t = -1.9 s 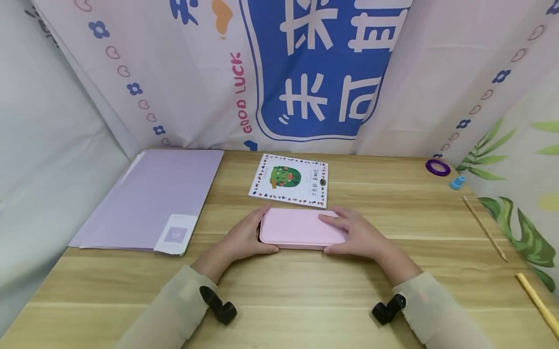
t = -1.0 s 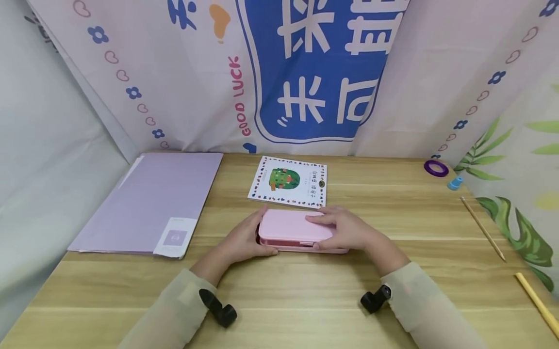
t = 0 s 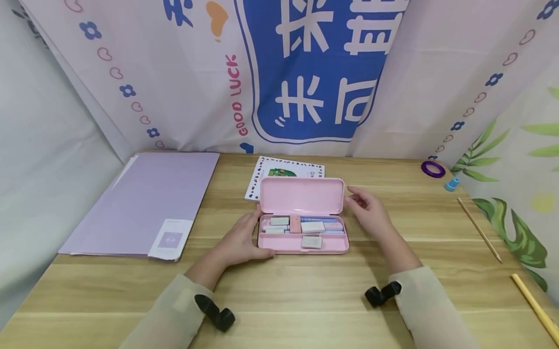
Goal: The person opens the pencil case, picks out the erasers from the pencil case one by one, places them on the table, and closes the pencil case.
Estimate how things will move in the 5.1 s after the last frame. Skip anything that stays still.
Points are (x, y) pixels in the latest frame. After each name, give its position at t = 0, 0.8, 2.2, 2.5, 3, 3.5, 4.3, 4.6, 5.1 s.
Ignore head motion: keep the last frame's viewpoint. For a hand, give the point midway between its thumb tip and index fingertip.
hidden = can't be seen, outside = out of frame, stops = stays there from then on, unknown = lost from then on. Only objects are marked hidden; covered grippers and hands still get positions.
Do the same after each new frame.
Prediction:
small pale pink eraser: (334, 226) (332, 225) hidden (426, 217) stops
long white eraser: (313, 227) (313, 227) (313, 227) (313, 227) (313, 227) (318, 224) (412, 216) stops
right hand: (336, 194) (329, 227) (403, 207) (344, 215) (312, 225) (316, 225) (407, 219) (405, 217) (330, 232)

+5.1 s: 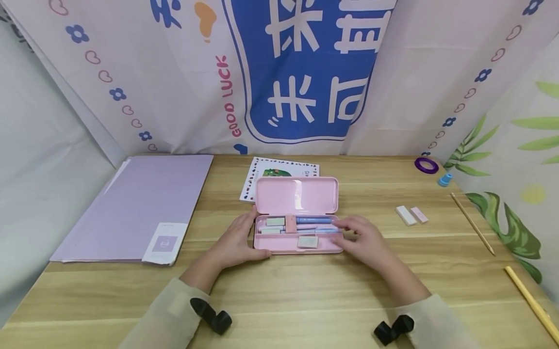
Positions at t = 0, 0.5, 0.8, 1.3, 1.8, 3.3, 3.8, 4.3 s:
grayish white eraser: (307, 241) (307, 242) (314, 235) (380, 212) (392, 215) stops
salmon pink eraser: (291, 224) (291, 224) (291, 224) (291, 224) (291, 224) (290, 224) (313, 214) (378, 217)
right hand: (325, 231) (303, 242) (312, 236) (374, 214) (386, 217) (284, 230) (306, 213) (371, 218)

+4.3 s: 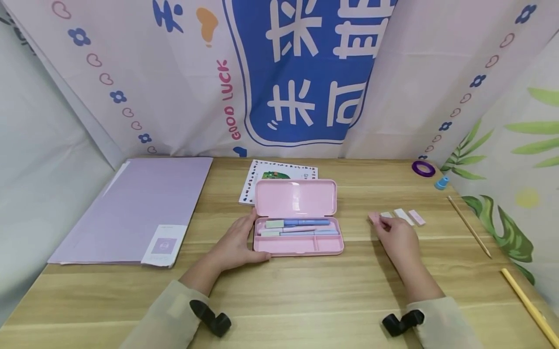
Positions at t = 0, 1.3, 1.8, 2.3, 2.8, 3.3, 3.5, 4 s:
pale green eraser: (274, 224) (273, 224) (275, 221) (319, 217) (413, 226) (425, 237) stops
right hand: (369, 220) (272, 224) (272, 222) (316, 218) (405, 228) (420, 240) (420, 237) (354, 221)

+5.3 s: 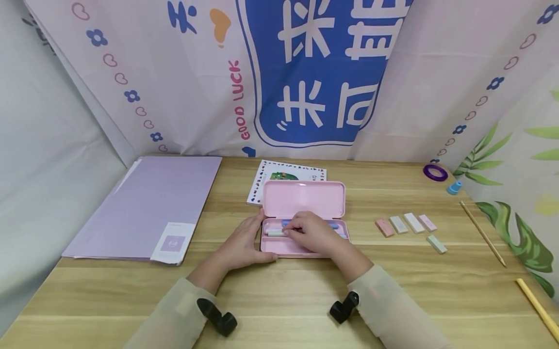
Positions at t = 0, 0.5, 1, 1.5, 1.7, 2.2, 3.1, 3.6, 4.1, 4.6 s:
pale greenish white eraser: (275, 233) (275, 232) (278, 231) (277, 233) (276, 233) (289, 231) (299, 232) (369, 230) (413, 244) hidden
right hand: (277, 233) (276, 233) (280, 234) (277, 233) (277, 234) (287, 232) (297, 232) (365, 231) (408, 247) (378, 221)

